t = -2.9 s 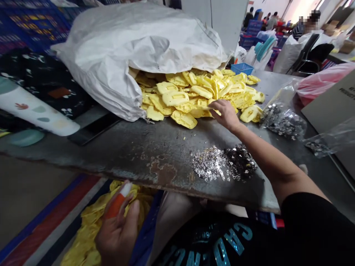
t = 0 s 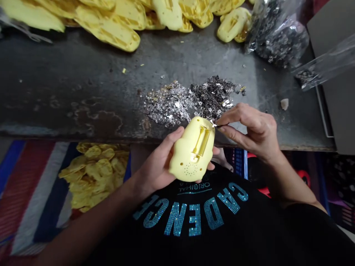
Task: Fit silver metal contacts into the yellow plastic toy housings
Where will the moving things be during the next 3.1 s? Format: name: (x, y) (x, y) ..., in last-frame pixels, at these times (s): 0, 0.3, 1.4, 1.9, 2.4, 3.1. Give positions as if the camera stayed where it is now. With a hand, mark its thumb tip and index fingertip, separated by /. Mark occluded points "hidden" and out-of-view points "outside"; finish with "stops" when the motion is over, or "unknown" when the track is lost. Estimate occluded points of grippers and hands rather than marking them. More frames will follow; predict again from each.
yellow plastic toy housing: (192, 149) (187, 155) (191, 156) (190, 158) stops
small silver metal contact: (214, 125) (201, 127) (206, 133) (206, 135) (203, 135) (203, 136)
left hand: (187, 125)/(213, 135) (178, 128)/(207, 140) (185, 128)/(213, 137) (185, 128)/(215, 138) (185, 128)/(213, 136) (183, 129)/(211, 137)
right hand: (221, 130)/(218, 128) (207, 135)/(203, 135) (211, 138)/(210, 138) (212, 139)/(210, 140) (211, 140)/(205, 139) (213, 142)/(205, 140)

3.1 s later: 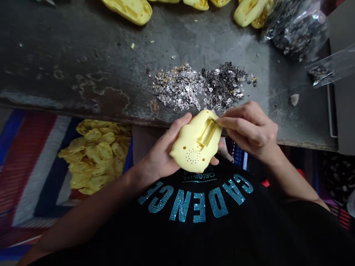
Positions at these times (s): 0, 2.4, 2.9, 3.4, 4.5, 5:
yellow plastic toy housing: (196, 141) (185, 162) (163, 105) (190, 120) (195, 131) (202, 129)
small silver metal contact: (214, 120) hidden (184, 128) (191, 135) hidden hidden
small silver metal contact: hidden hidden (223, 113) (221, 119) (202, 119) hidden
right hand: (223, 128)/(216, 124) (195, 152)/(194, 138) (223, 114)/(226, 113) (224, 120)/(219, 119) (210, 132)/(202, 124) (207, 128)/(203, 103)

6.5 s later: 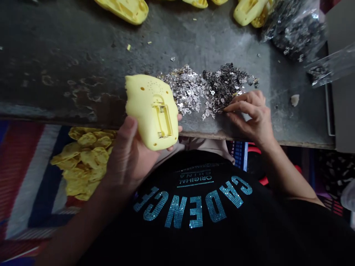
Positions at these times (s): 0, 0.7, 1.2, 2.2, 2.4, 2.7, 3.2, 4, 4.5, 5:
yellow plastic toy housing: (154, 111) (169, 117) (175, 121) (203, 144) (205, 143) (204, 142) (205, 141) (178, 128) hidden hidden
yellow plastic toy housing: hidden hidden hidden hidden hidden hidden hidden hidden outside (141, 35)
small silver metal contact: (162, 134) (175, 139) (181, 143) (202, 157) (205, 156) (206, 156) hidden hidden hidden hidden
small silver metal contact: (162, 109) (177, 114) (183, 119) hidden hidden hidden hidden hidden hidden hidden
small silver metal contact: (224, 111) (213, 117) (220, 135) (208, 130) (208, 129) (206, 131) hidden hidden hidden hidden
left hand: (122, 107)/(164, 100) (141, 111)/(178, 107) (155, 119)/(185, 111) (193, 133)/(209, 130) (194, 135)/(207, 129) (192, 135)/(207, 128) (199, 140)/(200, 123) (168, 136)/(180, 131) unknown
right hand: (224, 113)/(221, 113) (215, 114)/(215, 116) (221, 132)/(223, 136) (209, 131)/(215, 135) (211, 130)/(217, 135) (208, 131)/(211, 131) (211, 138)/(205, 114) (182, 124)/(171, 98) (139, 29)/(124, 9) (179, 46)/(178, 64)

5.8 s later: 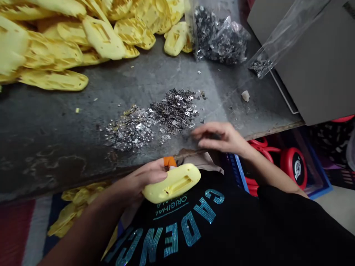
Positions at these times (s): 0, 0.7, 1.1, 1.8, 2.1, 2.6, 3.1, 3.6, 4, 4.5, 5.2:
yellow plastic toy housing: (172, 183) (159, 173) (151, 166) (156, 164) (162, 164) (159, 168) (150, 178) (152, 177) (147, 180) stops
small silver metal contact: hidden hidden (215, 111) (212, 113) (214, 112) (170, 145) (153, 149) (158, 147) stops
right hand: (200, 142)/(194, 136) (208, 101)/(207, 99) (217, 111)/(215, 112) (218, 116)/(217, 117) (219, 114)/(217, 113) (171, 149)/(173, 148) (162, 152)/(156, 155) (169, 151)/(157, 154) (168, 151)/(158, 153) (170, 149)/(160, 154) (174, 146)/(156, 146)

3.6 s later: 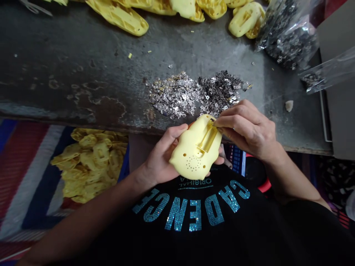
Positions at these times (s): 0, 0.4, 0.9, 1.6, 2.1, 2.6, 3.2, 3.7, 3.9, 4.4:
small silver metal contact: (213, 120) (212, 122) (213, 123) (213, 122) (207, 122) (208, 124) (213, 129) (216, 130) (214, 129) (207, 128)
left hand: (190, 122)/(218, 135) (190, 128)/(217, 136) (190, 128)/(218, 139) (191, 124)/(218, 136) (187, 130)/(215, 134) (183, 128)/(210, 131) (188, 132)/(207, 121) (192, 131)/(212, 121) (191, 131)/(212, 123) (186, 130)/(209, 128)
right hand: (220, 129)/(212, 127) (219, 128)/(213, 126) (223, 127)/(213, 128) (224, 126)/(213, 119) (217, 129)/(205, 123) (219, 137)/(209, 125) (221, 131)/(220, 133) (223, 132)/(222, 133) (220, 131)/(220, 131) (217, 136)/(211, 133)

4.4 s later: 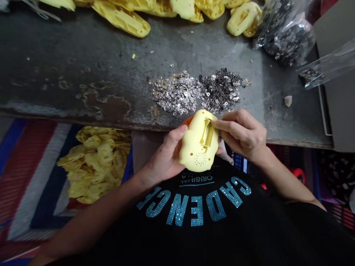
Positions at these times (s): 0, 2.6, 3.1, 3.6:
yellow plastic toy housing: (199, 140) (185, 116) (191, 123) hidden
small silver metal contact: (209, 121) (203, 137) (204, 144) hidden
left hand: (189, 122)/(211, 122) (185, 135)/(192, 116) (191, 130)/(198, 121) unknown
right hand: (218, 129)/(212, 126) (253, 115)/(249, 115) (252, 114)/(251, 116) (253, 118)/(253, 119)

